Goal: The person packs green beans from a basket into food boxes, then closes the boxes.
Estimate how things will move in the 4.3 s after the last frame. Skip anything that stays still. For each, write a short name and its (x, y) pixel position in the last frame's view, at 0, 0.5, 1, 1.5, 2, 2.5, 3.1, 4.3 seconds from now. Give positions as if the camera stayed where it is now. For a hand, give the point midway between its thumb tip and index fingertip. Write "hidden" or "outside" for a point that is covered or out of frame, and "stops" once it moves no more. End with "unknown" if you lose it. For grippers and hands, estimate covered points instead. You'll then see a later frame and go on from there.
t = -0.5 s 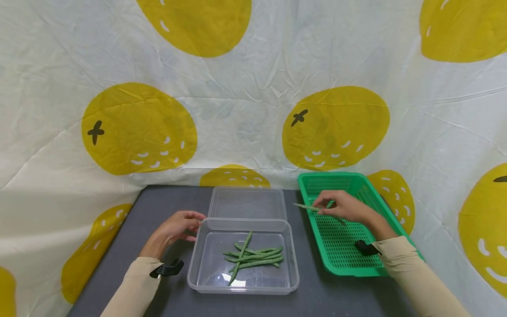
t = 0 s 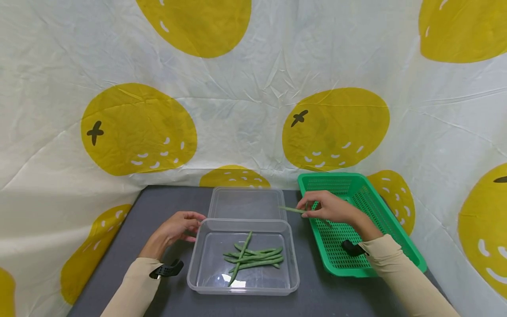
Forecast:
green bean: (305, 212) (288, 219) (275, 226) (264, 232) (258, 248) stops
right hand: (306, 215) (291, 223) (277, 230) (267, 234) (283, 225) (301, 214) (316, 203) (330, 211)

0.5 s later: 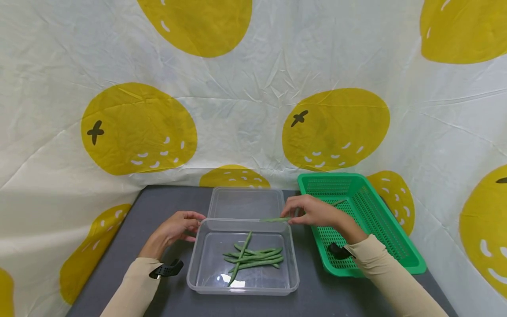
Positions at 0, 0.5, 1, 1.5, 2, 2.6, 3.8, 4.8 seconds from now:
green bean: (288, 219) (274, 226) (264, 232) (257, 248) stops
green bean: (336, 203) (336, 203) (336, 203) (336, 203) (336, 203) (336, 203) (330, 207) (333, 216)
right hand: (291, 223) (277, 230) (267, 234) (283, 225) (301, 214) (316, 203) (330, 211) (335, 218)

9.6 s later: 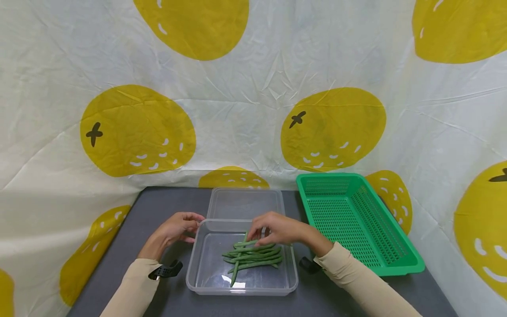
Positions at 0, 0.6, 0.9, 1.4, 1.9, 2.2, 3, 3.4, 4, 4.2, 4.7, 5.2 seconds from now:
green bean: (257, 242) (256, 260) stops
translucent plastic lid: (246, 206) (246, 206) (246, 206) (246, 206) (246, 206) (246, 206) (246, 205) (243, 199) (241, 189) (239, 187) (236, 189) (239, 206)
left hand: (205, 224) (206, 224) (206, 224) (204, 223) (207, 206) (212, 197) (208, 197) (203, 192) (199, 184) (198, 184) (197, 189) (200, 199)
right hand: (256, 246) (260, 233) (263, 225) (268, 208) (284, 189) (289, 190) (294, 198) (294, 194) (293, 187) (293, 186) (294, 189) (292, 198)

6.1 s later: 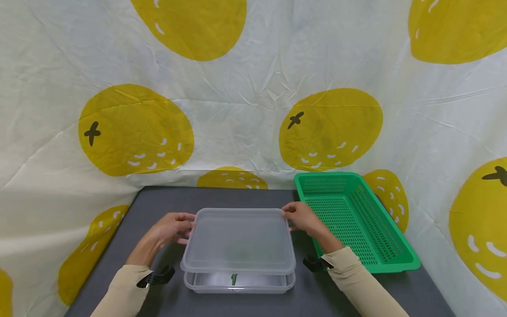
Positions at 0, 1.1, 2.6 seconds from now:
translucent plastic lid: (239, 240) (240, 251) (238, 245)
left hand: (200, 222) (201, 227) (198, 233)
right hand: (286, 214) (287, 225) (288, 231)

